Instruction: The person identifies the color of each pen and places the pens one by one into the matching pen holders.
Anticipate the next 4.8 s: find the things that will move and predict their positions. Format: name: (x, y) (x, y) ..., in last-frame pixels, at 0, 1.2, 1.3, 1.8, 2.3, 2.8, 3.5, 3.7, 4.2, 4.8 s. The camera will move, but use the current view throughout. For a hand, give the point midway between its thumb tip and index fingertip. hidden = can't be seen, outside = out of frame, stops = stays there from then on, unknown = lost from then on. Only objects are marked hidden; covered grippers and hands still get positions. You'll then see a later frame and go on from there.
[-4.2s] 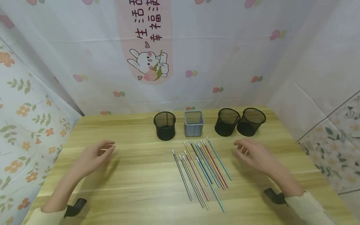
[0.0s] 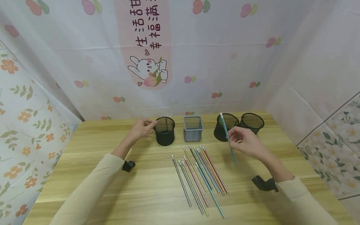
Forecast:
teal pencil: (228, 139) (261, 112) (263, 112) (267, 109) (268, 106) (266, 106) (263, 108) (261, 109) (258, 113) (250, 116)
right hand: (231, 141) (262, 117) (263, 116) (267, 113) (267, 109) (266, 109) (264, 110) (262, 112) (259, 116) (252, 118)

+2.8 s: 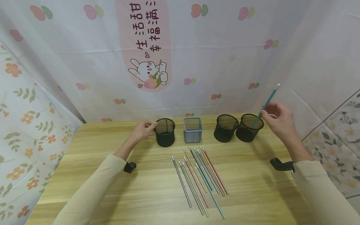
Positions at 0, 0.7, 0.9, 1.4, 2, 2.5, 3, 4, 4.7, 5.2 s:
teal pencil: (265, 107) (261, 109) (260, 110) (257, 113) (249, 116) (246, 119) stops
right hand: (265, 110) (263, 111) (261, 113) (258, 116) (251, 119) (253, 119) (247, 123) (217, 152) (212, 158) (216, 159)

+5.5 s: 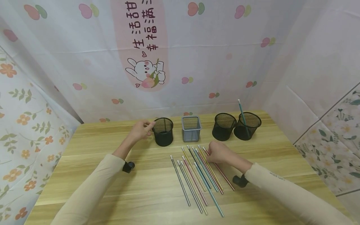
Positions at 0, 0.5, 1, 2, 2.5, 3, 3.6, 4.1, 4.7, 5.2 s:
red pencil: (219, 169) (220, 168) (222, 163) (226, 143) (226, 142) (229, 137) (234, 120) (236, 109) (231, 105) (228, 113)
right hand: (215, 158) (213, 157) (217, 152) (225, 133) (226, 131) (230, 126) (237, 110) (241, 99) (237, 97) (232, 106)

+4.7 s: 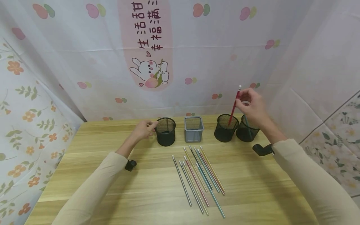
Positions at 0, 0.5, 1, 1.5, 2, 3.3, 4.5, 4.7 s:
red pencil: (235, 106) (231, 114) (223, 119) stops
right hand: (240, 98) (235, 107) (232, 111) (224, 123) (221, 130) (213, 158) (215, 163) (217, 162)

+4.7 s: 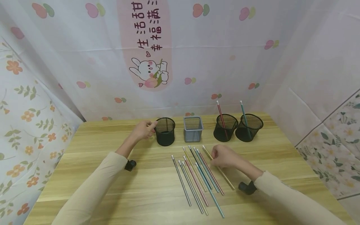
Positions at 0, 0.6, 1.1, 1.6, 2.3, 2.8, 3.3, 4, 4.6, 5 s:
yellow pencil: (218, 167) (220, 162) (218, 154) (213, 141) (206, 122) (204, 116) (203, 110) (197, 113) (198, 118) (198, 118)
right hand: (216, 162) (219, 156) (218, 148) (214, 138) (209, 121) (208, 113) (206, 108) (199, 113) (206, 121) (211, 129)

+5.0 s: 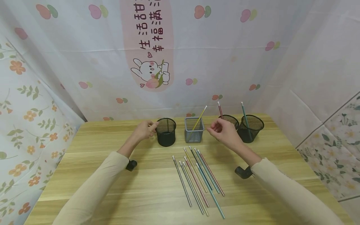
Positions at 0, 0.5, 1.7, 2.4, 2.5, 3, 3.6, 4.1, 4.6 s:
red pencil: (212, 173) (212, 173) (212, 173) (212, 173) (212, 173) (214, 173) (217, 171) (220, 169) (223, 164)
right hand: (212, 130) (211, 138) (208, 156) (208, 160) (208, 160) (209, 161) (211, 162) (213, 158) (217, 152)

